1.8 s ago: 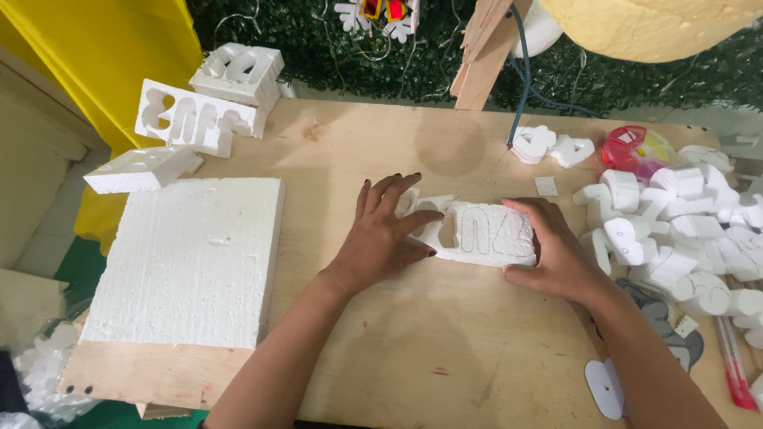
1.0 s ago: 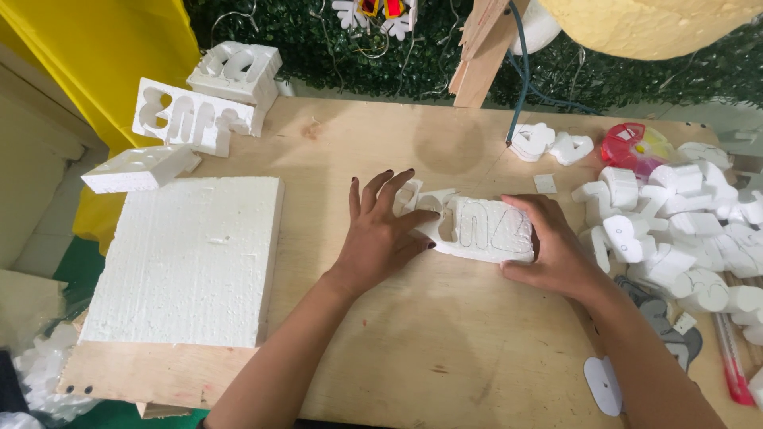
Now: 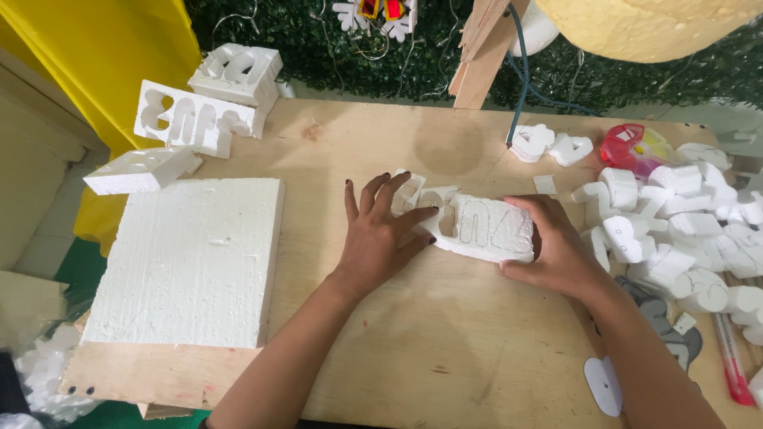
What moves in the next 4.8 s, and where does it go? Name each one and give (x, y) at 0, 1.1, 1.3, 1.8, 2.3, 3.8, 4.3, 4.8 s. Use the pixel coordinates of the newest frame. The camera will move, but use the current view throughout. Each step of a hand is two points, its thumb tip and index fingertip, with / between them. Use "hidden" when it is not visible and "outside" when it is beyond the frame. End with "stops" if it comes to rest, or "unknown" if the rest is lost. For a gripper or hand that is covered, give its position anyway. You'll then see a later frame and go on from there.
right hand: (500, 270)/(505, 200) (502, 268)/(510, 200) (500, 267)/(509, 198) (500, 263)/(509, 195) (500, 260)/(508, 194) (502, 256)/(510, 190) stops

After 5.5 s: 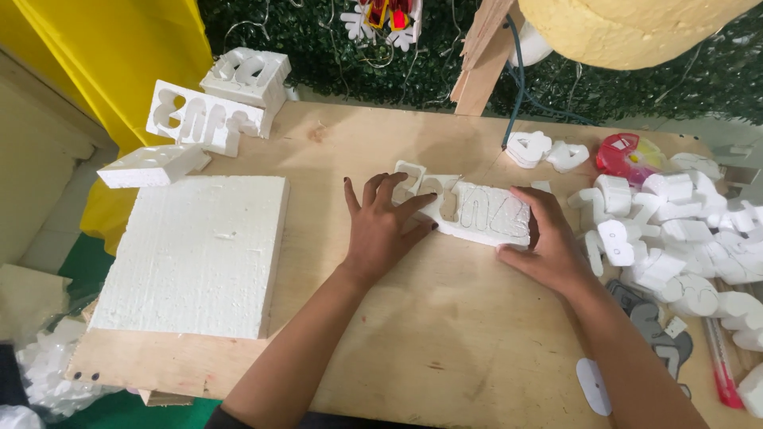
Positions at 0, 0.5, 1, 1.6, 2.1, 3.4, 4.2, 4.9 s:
left hand: (427, 225)/(430, 199) (434, 226)/(433, 200) (439, 226)/(433, 198) (440, 224)/(431, 195) (439, 222)/(432, 193) (440, 218)/(431, 189) stops

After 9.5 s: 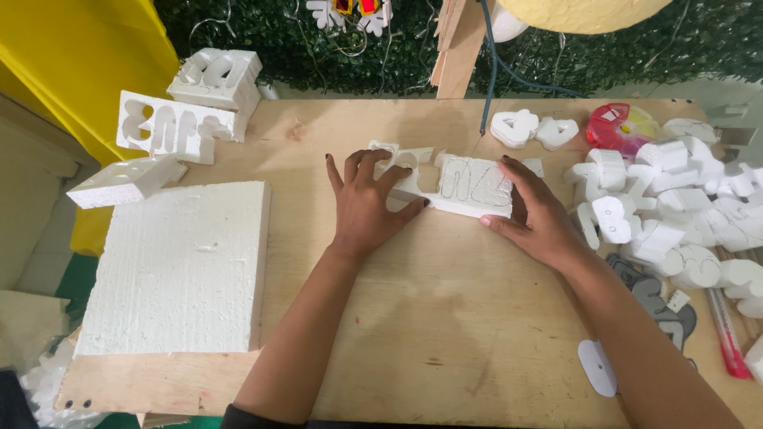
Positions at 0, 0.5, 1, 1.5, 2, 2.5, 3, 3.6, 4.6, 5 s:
right hand: (484, 219)/(502, 163) (486, 221)/(501, 164) (486, 223)/(499, 165) (487, 225)/(500, 165) (487, 225)/(499, 168) (485, 227)/(498, 168) (485, 229)/(497, 170) (485, 231)/(497, 171) (485, 234)/(496, 175) (484, 239)/(495, 175)

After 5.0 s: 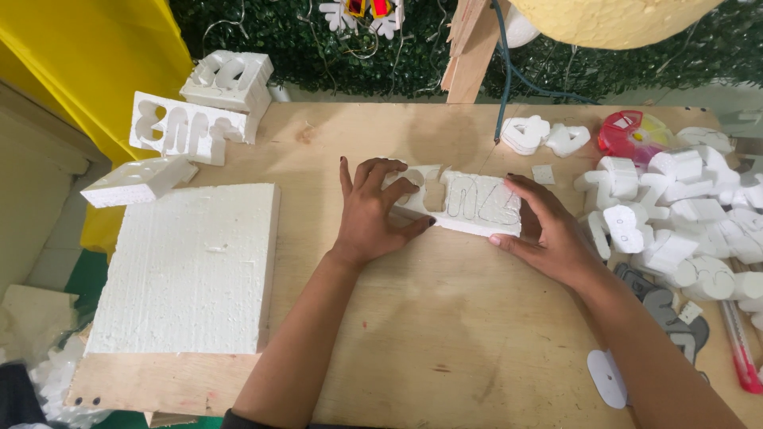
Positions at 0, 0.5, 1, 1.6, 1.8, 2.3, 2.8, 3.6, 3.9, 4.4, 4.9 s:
left hand: (426, 220)/(415, 192) (425, 222)/(415, 196) (425, 224)/(414, 198) (427, 226)/(415, 199) (426, 227)/(415, 200) (427, 229)/(414, 204) stops
right hand: (493, 245)/(506, 181) (494, 246)/(505, 182) (495, 246)/(504, 184) (495, 247)/(504, 186) (496, 249)/(504, 186) (495, 249)/(503, 187) (495, 250)/(504, 189) (496, 256)/(505, 192) stops

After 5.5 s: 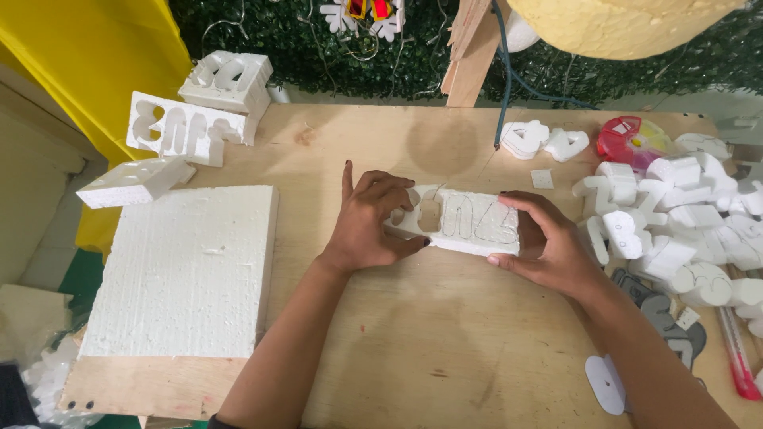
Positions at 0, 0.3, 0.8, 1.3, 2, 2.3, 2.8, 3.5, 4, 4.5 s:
white foam block with traced numbers and cutouts: (446, 216) (445, 216) (445, 216) (443, 214) (445, 209) (445, 208) (444, 206) (444, 202) stops
left hand: (425, 238)/(411, 213) (424, 239)/(412, 214) (425, 238)/(410, 213) (424, 237)/(409, 211) (421, 230)/(410, 206) (422, 229)/(410, 204) (422, 227)/(410, 201) (421, 225)/(410, 198) stops
right hand: (492, 264)/(501, 200) (493, 266)/(500, 202) (492, 261)/(499, 200) (489, 257)/(497, 197) (489, 250)/(499, 192) (489, 251)/(502, 190) (489, 247)/(503, 187) (488, 244)/(504, 185) stops

